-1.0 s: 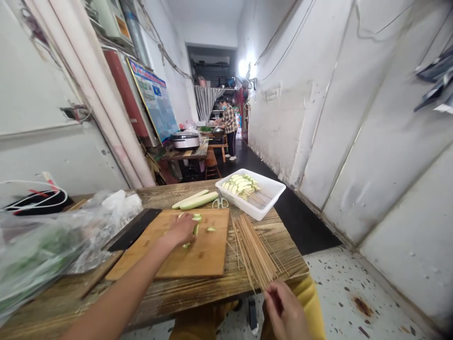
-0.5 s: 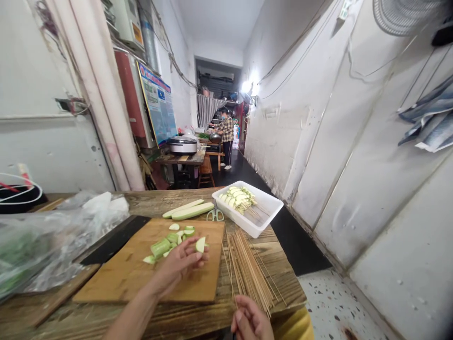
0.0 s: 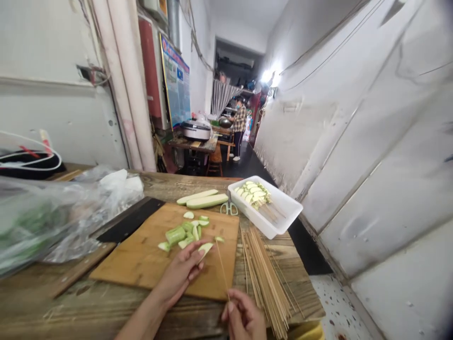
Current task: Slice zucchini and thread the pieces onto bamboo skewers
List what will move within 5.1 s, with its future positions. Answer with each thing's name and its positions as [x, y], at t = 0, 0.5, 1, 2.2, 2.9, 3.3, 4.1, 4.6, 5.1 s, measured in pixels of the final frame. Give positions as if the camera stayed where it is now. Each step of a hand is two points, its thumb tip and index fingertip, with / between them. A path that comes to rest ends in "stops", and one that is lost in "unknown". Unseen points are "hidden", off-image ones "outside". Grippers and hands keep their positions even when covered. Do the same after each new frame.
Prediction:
bamboo skewer: [223, 269] [222, 272] [221, 265] [217, 264] [218, 266] [214, 267] [210, 268] [213, 268] [214, 266]
half-moon zucchini slice: [205, 248] [210, 240] [213, 237] [209, 239] [212, 240] [208, 239] [207, 239] [211, 240] [213, 245]
left hand: [208, 251]/[210, 242] [209, 238]/[208, 235] [209, 234]/[212, 231] [206, 235]/[209, 233] [211, 236]/[213, 233] [206, 235]/[209, 232] [204, 235]/[207, 235] [208, 237]/[209, 237] [211, 241]/[212, 241]
right hand: [231, 303]/[225, 295] [232, 305]/[225, 289] [231, 298]/[226, 274] [228, 296]/[222, 276] [228, 295]/[221, 276] [222, 291]/[214, 278] [213, 288]/[205, 278] [216, 284]/[207, 276] [214, 277]/[206, 272]

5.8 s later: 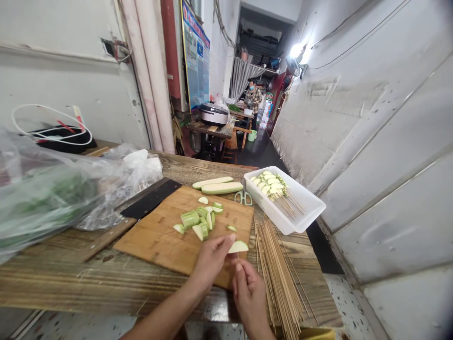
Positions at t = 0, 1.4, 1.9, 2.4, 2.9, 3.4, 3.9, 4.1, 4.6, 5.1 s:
bamboo skewer: [238, 259] [222, 261] [215, 263] [217, 260] [217, 260] [217, 259] [218, 261] [219, 260] [220, 263] [216, 267]
half-moon zucchini slice: [238, 247] [223, 263] [216, 265] [218, 262] [218, 263] [220, 264] [220, 264] [220, 263] [220, 269] [216, 277]
left hand: [234, 235]/[236, 234] [207, 224]/[208, 220] [200, 218]/[203, 215] [204, 220]/[205, 219] [205, 220]/[205, 219] [206, 222]/[208, 220] [208, 225]/[211, 222] [209, 224]/[211, 222] [208, 218]/[220, 212] [202, 219]/[219, 215]
right hand: [239, 262]/[230, 266] [226, 284]/[215, 285] [219, 286]/[208, 286] [221, 282]/[209, 278] [222, 283]/[210, 279] [223, 282]/[210, 280] [222, 280]/[210, 283] [221, 278]/[210, 281] [224, 290]/[210, 289] [220, 300]/[206, 292]

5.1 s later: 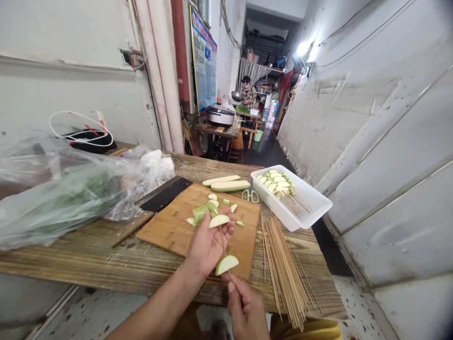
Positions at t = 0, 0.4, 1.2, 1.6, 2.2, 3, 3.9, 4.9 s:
bamboo skewer: [226, 256] [226, 257] [227, 256] [229, 258] [232, 254] [238, 256] [249, 257] [254, 259]
half-moon zucchini slice: [226, 264] [228, 265] [228, 265] [229, 261] [232, 256] [237, 250] [249, 253] [253, 254]
half-moon zucchini slice: [219, 221] [221, 225] [223, 228] [225, 231] [229, 232] [236, 238] [247, 242] [251, 243]
left hand: [213, 212]/[229, 209] [218, 216]/[230, 215] [221, 221]/[231, 220] [223, 224]/[234, 225] [225, 223]/[238, 225] [233, 228]/[245, 232] [226, 213]/[221, 219] unknown
right hand: [231, 284]/[217, 278] [232, 284]/[219, 275] [231, 282]/[216, 277] [231, 279]/[218, 279] [234, 274]/[221, 277] [238, 267]/[227, 272] [251, 269]/[240, 269] [255, 270]/[245, 270]

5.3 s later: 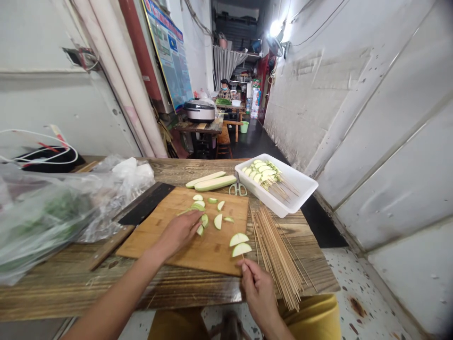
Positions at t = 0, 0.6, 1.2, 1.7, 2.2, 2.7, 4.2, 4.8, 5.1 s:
bamboo skewer: [242, 253] [237, 255] [226, 258] [225, 260] [223, 261] [224, 262] [221, 260] [220, 260] [228, 261]
half-moon zucchini slice: [241, 249] [236, 251] [225, 257] [225, 259] [224, 260] [224, 262] [224, 263] [223, 263] [228, 261]
half-moon zucchini slice: [239, 239] [233, 241] [221, 245] [220, 247] [220, 249] [219, 250] [219, 253] [218, 252] [223, 251]
half-moon zucchini slice: [205, 220] [195, 214] [211, 215] [209, 217] [208, 218] [208, 219] [206, 221] [206, 223] [193, 222]
left hand: [202, 222]/[208, 215] [193, 208]/[199, 209] [208, 219]/[207, 213] [205, 218]/[206, 215] [205, 218]/[206, 215] [204, 219]/[205, 216] [201, 221]/[202, 219] [201, 223]/[204, 220] [187, 219]/[190, 215]
right hand: [243, 265]/[235, 266] [239, 266]/[230, 269] [230, 275]/[219, 275] [230, 278]/[218, 275] [230, 279]/[218, 274] [230, 281]/[217, 274] [230, 283]/[218, 279] [229, 281]/[216, 277] [235, 280]/[223, 274]

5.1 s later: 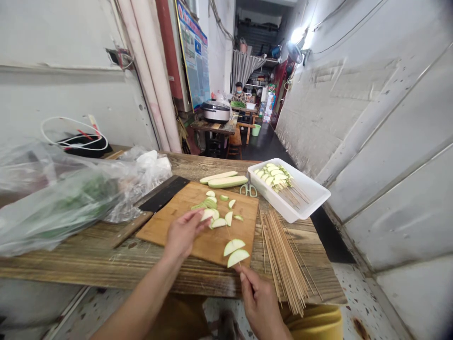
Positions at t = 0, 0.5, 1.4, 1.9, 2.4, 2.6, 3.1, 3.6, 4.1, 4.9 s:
half-moon zucchini slice: [207, 215] [191, 216] [163, 217] stops
half-moon zucchini slice: hidden hidden hidden [220, 212] [218, 217] [218, 218] [219, 220] stops
left hand: [201, 212]/[204, 209] [191, 202]/[187, 197] [211, 214]/[220, 214] [218, 213]/[218, 211] [214, 215]/[220, 213] [215, 215]/[220, 214] [218, 216]/[223, 216] [220, 217]/[225, 215] [220, 218]/[223, 217] [219, 217]/[220, 218]

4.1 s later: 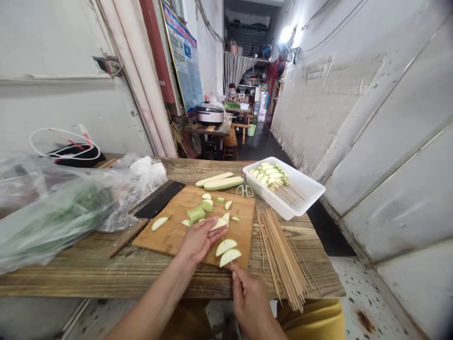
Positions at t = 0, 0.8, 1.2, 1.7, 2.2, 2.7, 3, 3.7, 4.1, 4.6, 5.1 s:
bamboo skewer: [229, 254] [227, 256] [228, 256] [228, 256] [228, 256] [233, 251] [249, 246] [238, 246] [236, 248] [235, 251] [236, 253]
half-moon zucchini slice: [230, 257] [228, 259] [228, 258] [228, 258] [228, 257] [233, 250] [249, 245] [237, 243] [238, 246] [237, 246] [238, 259]
half-moon zucchini slice: [226, 246] [224, 248] [225, 247] [224, 247] [224, 247] [230, 240] [247, 236] [236, 232] stops
half-moon zucchini slice: [219, 224] [218, 223] [219, 226] [218, 227] [219, 230] [227, 230] [245, 226] [233, 222] stops
left hand: [216, 220]/[219, 219] [215, 219]/[217, 220] [217, 222]/[217, 222] [217, 224]/[217, 224] [219, 227]/[219, 226] [218, 225]/[220, 222] [206, 228]/[208, 218] [232, 231]/[236, 231] [237, 239]/[238, 241] [235, 242]/[237, 244] [231, 239]/[238, 240]
right hand: [237, 275]/[224, 270] [235, 278]/[223, 266] [235, 277]/[224, 265] [234, 275]/[223, 266] [234, 274]/[222, 268] [239, 269]/[230, 260] [252, 262]/[245, 255] [241, 259]/[232, 262] [238, 262]/[230, 269] [237, 272]/[227, 280] [238, 270]/[229, 279]

